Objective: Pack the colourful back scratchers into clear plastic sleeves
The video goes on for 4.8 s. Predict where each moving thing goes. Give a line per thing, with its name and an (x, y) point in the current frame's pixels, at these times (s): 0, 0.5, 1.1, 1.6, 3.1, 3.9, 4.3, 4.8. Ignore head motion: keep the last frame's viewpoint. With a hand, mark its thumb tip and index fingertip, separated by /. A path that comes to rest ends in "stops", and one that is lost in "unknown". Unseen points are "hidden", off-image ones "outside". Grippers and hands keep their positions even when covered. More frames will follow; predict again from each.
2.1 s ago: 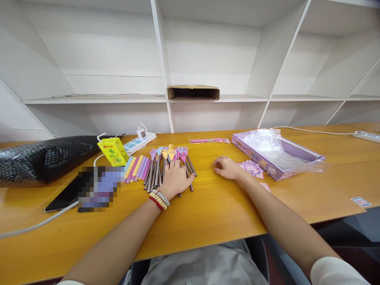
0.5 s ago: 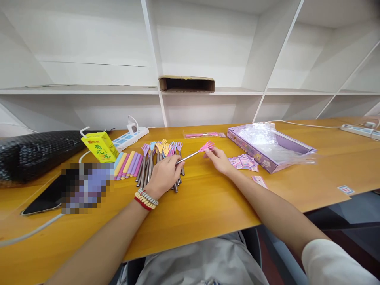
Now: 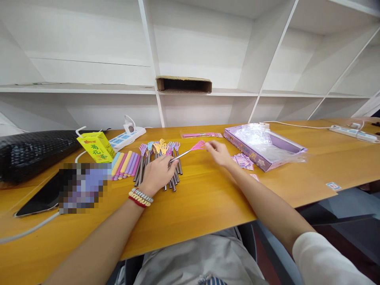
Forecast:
pink back scratcher with metal shaft: (186, 153) (178, 145) (178, 145) (175, 142) (212, 159) (210, 163) (204, 160) (203, 161)
clear plastic sleeve: hidden hidden (261, 132) (206, 154) (202, 162) (198, 160) (188, 155) (179, 159)
left hand: (177, 162)/(174, 163) (170, 157)/(167, 156) (170, 157)/(167, 157) (168, 156)/(167, 156) (190, 180)/(190, 170) (188, 182)/(187, 174) (187, 172)/(184, 154) (177, 160)/(174, 149)
right hand: (207, 144)/(206, 148) (262, 145)/(267, 142) (257, 117)/(260, 121) (205, 151)/(207, 149) (202, 151)/(208, 158) (199, 172)/(208, 170) (194, 169)/(201, 165) (192, 169)/(198, 164)

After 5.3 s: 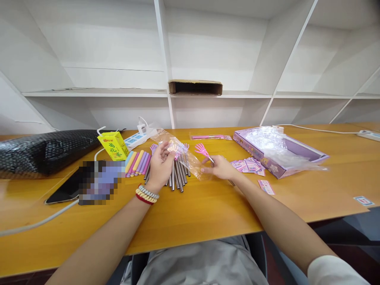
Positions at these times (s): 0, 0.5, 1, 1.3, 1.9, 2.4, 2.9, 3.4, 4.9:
pink back scratcher with metal shaft: (214, 163) (211, 164) (215, 159) (216, 157) (208, 165) (206, 164) (205, 165) (200, 167) (183, 158)
clear plastic sleeve: (178, 152) (185, 155) (195, 157) (196, 157) (166, 145) (170, 146) (176, 150) (175, 153) (170, 152)
left hand: (174, 152)/(168, 141) (179, 155)/(171, 139) (190, 162)/(169, 143) (194, 164)/(192, 164) (181, 153)/(181, 156) (184, 155)/(185, 158) (193, 163)/(193, 160) (187, 157)/(187, 156) (185, 158)/(184, 154)
right hand: (203, 171)/(204, 166) (201, 172)/(202, 170) (204, 160)/(205, 162) (204, 158)/(205, 162) (203, 163)/(207, 168) (202, 163)/(206, 168) (200, 165)/(201, 156) (196, 169)/(197, 158) (202, 176)/(204, 169)

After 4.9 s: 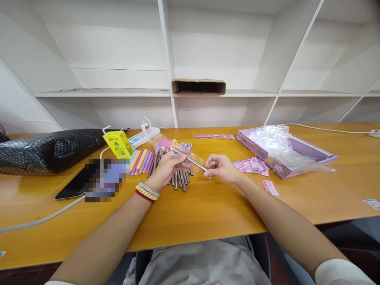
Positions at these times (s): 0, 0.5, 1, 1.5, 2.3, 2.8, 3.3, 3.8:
pink back scratcher with metal shaft: (186, 157) (182, 152) (181, 152) (185, 157) (225, 127) (232, 131) (239, 135) (238, 144)
clear plastic sleeve: (173, 150) (170, 141) (169, 141) (141, 148) (195, 167) (206, 161) (200, 159) (203, 158)
left hand: (188, 157)/(187, 153) (194, 160)/(196, 163) (194, 161)/(196, 163) (157, 143)/(160, 144) (201, 179)/(204, 175) (205, 188)/(210, 184) (208, 190)/(209, 182) (208, 189)/(212, 179)
right hand: (204, 175)/(207, 168) (198, 181)/(201, 163) (197, 177)/(200, 172) (208, 168)/(208, 168) (214, 152)/(222, 153) unknown

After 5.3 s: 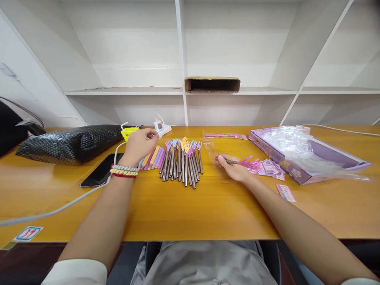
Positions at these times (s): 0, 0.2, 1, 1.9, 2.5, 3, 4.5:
pink back scratcher with metal shaft: (239, 163) (245, 152) (240, 148) (203, 157) (199, 159) hidden hidden
yellow back scratcher with metal shaft: hidden hidden hidden hidden hidden (207, 169) (224, 149)
yellow handle grip: (154, 155) (154, 155) (154, 155) (154, 155) (154, 155) (154, 155) (195, 155)
left hand: (157, 138)/(158, 138) (147, 145)/(148, 144) unknown
right hand: (219, 157)/(215, 160) (227, 151)/(220, 161) (229, 147)/(228, 163) (203, 160)/(202, 149) (201, 163)/(201, 158) (208, 158)/(210, 170) (239, 139)/(231, 147)

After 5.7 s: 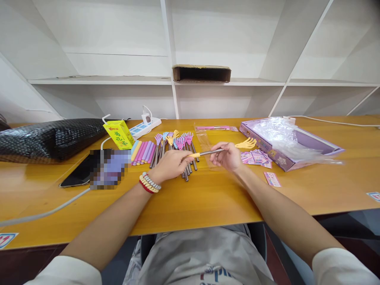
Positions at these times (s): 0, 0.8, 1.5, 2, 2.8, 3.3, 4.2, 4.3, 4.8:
yellow back scratcher with metal shaft: (221, 150) (206, 156) (207, 156) (201, 139) (209, 125) (214, 138) (192, 150) (196, 135) (200, 132)
yellow handle grip: (191, 156) (180, 157) (185, 158) (157, 146) (106, 125) hidden hidden hidden hidden
left hand: (193, 158)/(193, 159) (185, 160)/(188, 158) (190, 161)/(191, 159) (170, 144)/(173, 144) (132, 131)/(137, 127) (153, 140)/(154, 136) (189, 153)/(184, 149) (165, 137)/(159, 145) (120, 132)/(117, 143)
right hand: (221, 148)/(213, 151) (209, 158)/(209, 158) (206, 159)/(206, 158) (225, 142)/(226, 141) (322, 116)/(322, 119) (323, 135)/(319, 137) (213, 148)/(214, 146) (243, 128)/(248, 127) (312, 119)/(324, 120)

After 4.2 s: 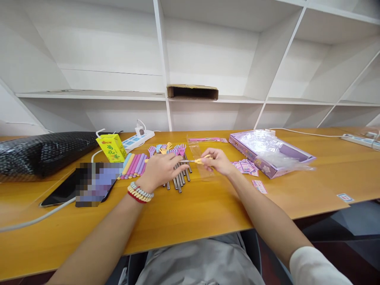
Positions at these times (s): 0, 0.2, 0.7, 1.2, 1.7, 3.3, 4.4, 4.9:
yellow back scratcher with metal shaft: (185, 162) (189, 148) (193, 145) (194, 150) (183, 164) (212, 153) (179, 164) (198, 162)
yellow handle grip: hidden hidden hidden hidden (157, 163) hidden (154, 166) (187, 169)
left hand: (183, 165)/(178, 161) (160, 151)/(154, 158) (116, 146)/(112, 157) (149, 147)/(145, 158) (182, 158)/(177, 166) (156, 160)/(156, 157) (177, 165)/(172, 165) (191, 171)/(196, 163)
right hand: (205, 159)/(206, 157) (230, 141)/(235, 140) (285, 133)/(294, 134) (237, 136)/(238, 143) (191, 160)/(197, 168) (293, 142)/(293, 147) (192, 163)/(195, 162) (199, 161)/(197, 158)

